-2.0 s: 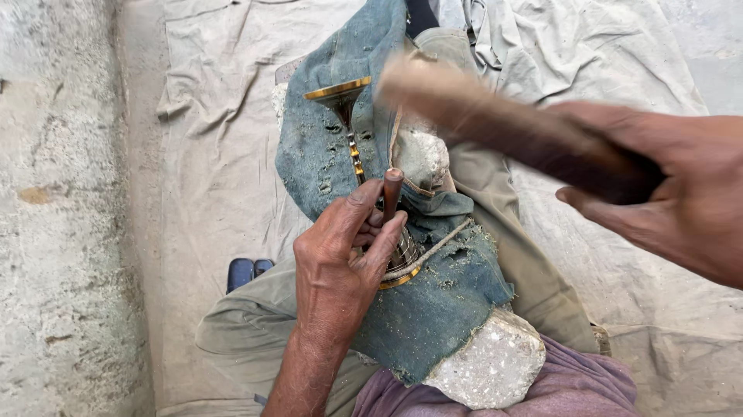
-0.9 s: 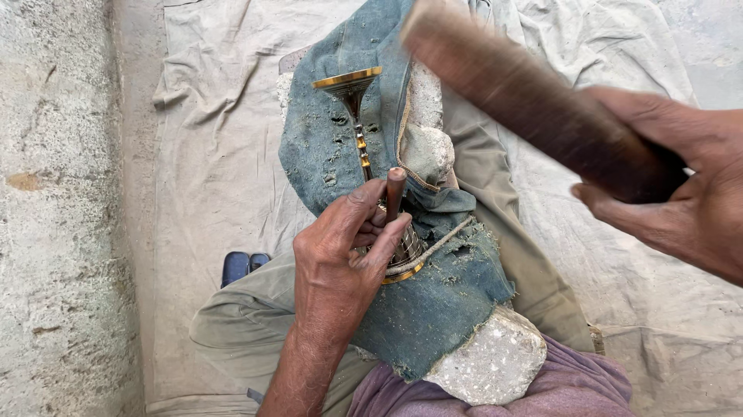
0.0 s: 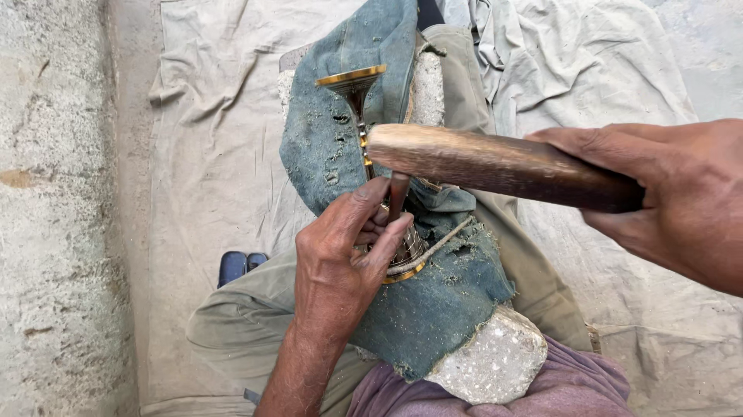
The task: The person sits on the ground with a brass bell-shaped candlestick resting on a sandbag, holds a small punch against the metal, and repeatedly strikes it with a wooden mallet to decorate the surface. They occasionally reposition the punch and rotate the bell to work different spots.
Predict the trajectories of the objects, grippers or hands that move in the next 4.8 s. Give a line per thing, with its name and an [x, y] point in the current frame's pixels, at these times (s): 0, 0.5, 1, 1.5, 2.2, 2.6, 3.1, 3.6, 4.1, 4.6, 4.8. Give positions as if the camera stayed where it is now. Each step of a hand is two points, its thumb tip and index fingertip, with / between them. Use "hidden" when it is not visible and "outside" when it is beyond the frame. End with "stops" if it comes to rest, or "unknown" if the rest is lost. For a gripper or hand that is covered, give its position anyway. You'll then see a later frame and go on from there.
wooden mallet: [505, 166] [507, 129] [528, 145] [527, 163] [551, 144] [594, 162] [480, 215] stops
small engraving punch: [396, 203] [396, 199] [398, 199] [399, 198] [407, 200] [292, 230] [360, 259] [366, 257] [363, 288] [371, 290] [371, 280]
brass bell-shaped candlestick: [369, 175] [369, 175] [369, 175] [369, 175] [369, 175] [369, 175] [369, 175] [374, 183] [384, 193] [371, 200] [375, 192]
left hand: [408, 222]/[389, 180] [408, 223]/[393, 176] [408, 225]/[394, 177] [410, 224]/[392, 175] [416, 223]/[401, 172] [328, 234]/[283, 208] [365, 262]/[359, 235] [405, 275]/[359, 215] [398, 282]/[370, 248] [417, 283]/[360, 219] [419, 279]/[368, 222]
right hand: [585, 210]/[544, 140] [559, 188]/[535, 113] [570, 203]/[544, 136] [601, 204]/[573, 137] [570, 211]/[554, 139] [539, 230]/[566, 184] [507, 268]/[506, 237] [451, 283]/[443, 233] [435, 243]/[441, 198] [415, 274]/[421, 222] [441, 221]/[456, 177]

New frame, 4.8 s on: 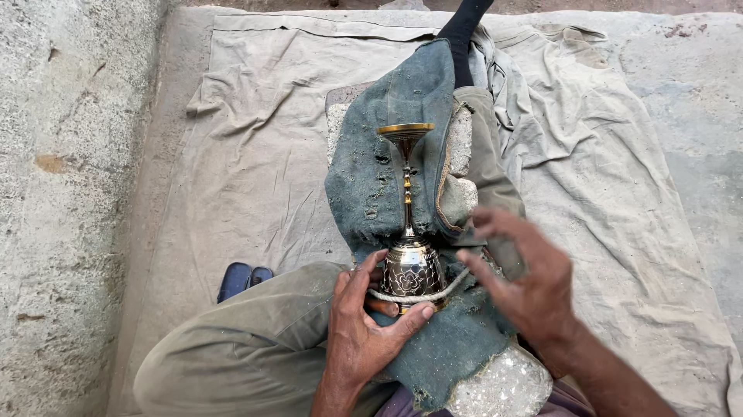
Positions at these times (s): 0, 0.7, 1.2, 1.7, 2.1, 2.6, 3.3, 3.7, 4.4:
wooden mallet: [491, 258] [491, 258] [491, 258] [491, 258] hidden hidden [609, 263] [699, 197] [586, 123]
small engraving punch: [383, 307] [384, 311] [385, 313] [381, 307] [376, 339] [349, 333] [373, 253] [411, 246] [418, 243]
left hand: [429, 311]/[386, 252] [442, 315]/[403, 251] [441, 316]/[398, 249] [434, 321]/[408, 261] [421, 320]/[395, 283] [378, 300]/[378, 287] [395, 272]/[390, 251] [423, 273]/[412, 223] [431, 270]/[410, 224]
right hand: [455, 259]/[473, 221] [439, 142]/[443, 99] [411, 162]/[401, 112] [466, 292]/[463, 260] [446, 297]/[444, 254] [503, 286]/[497, 257] [609, 326]/[614, 259] [616, 274]/[636, 207] [653, 180]/[620, 148]

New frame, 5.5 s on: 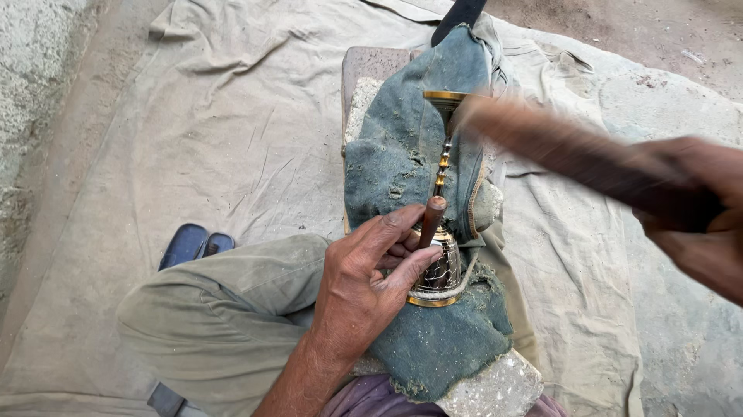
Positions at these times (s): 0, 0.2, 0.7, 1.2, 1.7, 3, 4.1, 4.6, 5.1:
wooden mallet: [586, 160] [567, 192] [562, 194] [576, 170] [646, 191] [466, 316] [524, 314] [541, 300] [557, 283]
small engraving punch: [430, 226] [429, 226] [430, 227] [432, 226] [342, 260] [389, 307] [400, 279] [439, 265] [453, 271]
left hand: [437, 256]/[426, 204] [436, 257]/[426, 208] [435, 259]/[424, 207] [435, 259]/[424, 207] [380, 278]/[343, 235] [406, 318]/[381, 286] [411, 296]/[406, 271] [441, 291]/[447, 244] [446, 289]/[458, 250]
right hand: [641, 205]/[628, 164] [637, 222]/[617, 189] [619, 217]/[622, 182] [636, 211]/[623, 177] [592, 293]/[599, 241] [415, 397]/[432, 346] [524, 397]/[508, 314] [525, 376]/[531, 334] [550, 334]/[566, 299]

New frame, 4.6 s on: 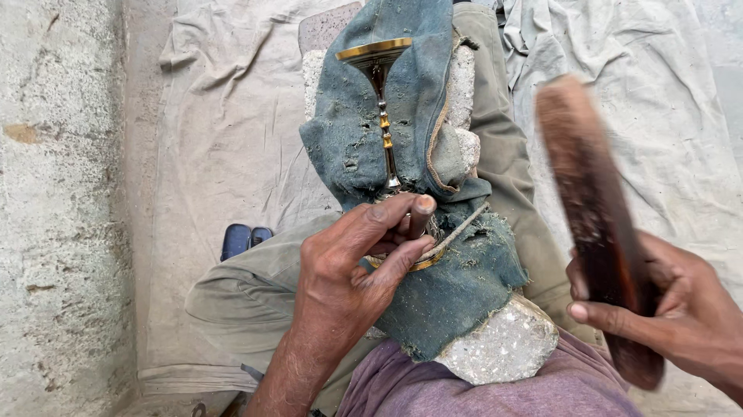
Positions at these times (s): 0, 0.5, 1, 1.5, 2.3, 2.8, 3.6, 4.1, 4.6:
wooden mallet: [598, 232] [605, 210] [603, 207] [659, 188] [642, 206] [732, 177] [617, 222] [621, 212] outside
small engraving punch: [419, 220] [436, 224] [439, 225] [448, 223] [456, 220] [458, 218] [457, 217] [457, 217] [441, 205]
left hand: [429, 247]/[422, 196] [435, 243]/[434, 201] [438, 248]/[436, 204] [444, 246]/[447, 205] [447, 249]/[450, 204] [447, 246]/[450, 200] [452, 242]/[452, 192] [444, 249]/[449, 196] [443, 245]/[446, 186]
right hand: [580, 319]/[586, 272] [596, 270]/[614, 227] [619, 260]/[634, 224] [635, 264]/[660, 234] [619, 260]/[649, 240] [625, 263]/[647, 244] [644, 265]/[658, 240] [622, 267]/[643, 245] [647, 249]/[675, 229]

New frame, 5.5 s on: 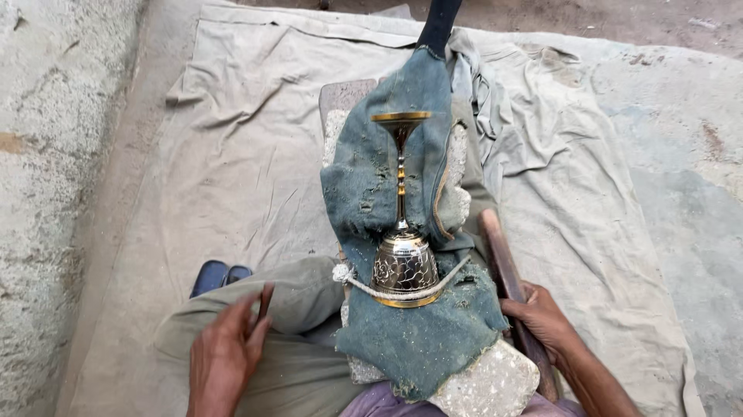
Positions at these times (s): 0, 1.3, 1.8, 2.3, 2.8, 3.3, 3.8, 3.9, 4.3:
wooden mallet: [514, 299] [651, 178] [571, 153] [552, 185] [604, 136] [551, 202] [633, 137] [545, 207] [584, 146]
small engraving punch: [264, 306] [409, 219] [427, 221] [433, 221] [432, 221] [435, 222] [436, 219] [433, 221] [410, 212]
left hand: [267, 320]/[256, 292] [421, 249]/[412, 201] [432, 253]/[422, 200] [433, 256]/[425, 201] [433, 255]/[426, 199] [433, 257]/[431, 201] [433, 257]/[431, 202] [433, 253]/[431, 199] [423, 245]/[409, 200]
right hand: [498, 300]/[495, 292] [629, 257]/[631, 192] [602, 233]/[596, 208] [606, 233]/[580, 192] [610, 235]/[601, 202] [626, 241]/[599, 214] [599, 218]/[601, 202] [623, 254]/[607, 220] [589, 236]/[584, 204]

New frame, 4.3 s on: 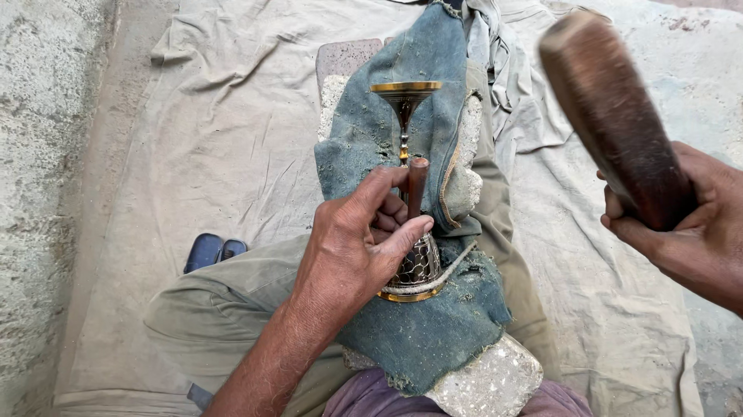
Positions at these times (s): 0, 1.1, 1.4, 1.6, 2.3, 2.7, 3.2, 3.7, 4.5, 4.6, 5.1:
wooden mallet: [618, 122] [545, 159] [595, 114] [580, 121] [552, 166] [566, 183] [598, 122] [572, 153] [610, 147] [582, 183] [683, 110]
small engraving punch: [416, 192] [429, 200] [428, 199] [427, 198] [431, 201] [435, 204] [425, 198] [429, 197] [437, 200] [438, 203] [448, 196]
left hand: [428, 229]/[415, 179] [432, 235]/[423, 179] [432, 234]/[425, 176] [430, 235]/[423, 178] [433, 237]/[428, 181] [436, 237]/[430, 178] [428, 237]/[424, 175] [432, 236]/[426, 176] [434, 239]/[436, 178] [433, 239]/[434, 177] [447, 232]/[441, 172]
right hand: [611, 223]/[610, 188] [615, 213]/[596, 178] [605, 212]/[603, 181] [606, 215]/[601, 187] [624, 224]/[608, 183] [629, 235]/[617, 192] [611, 211]/[609, 186] [627, 216]/[606, 168] [648, 219]/[646, 180] [659, 228]/[638, 180] [643, 216]/[654, 202]

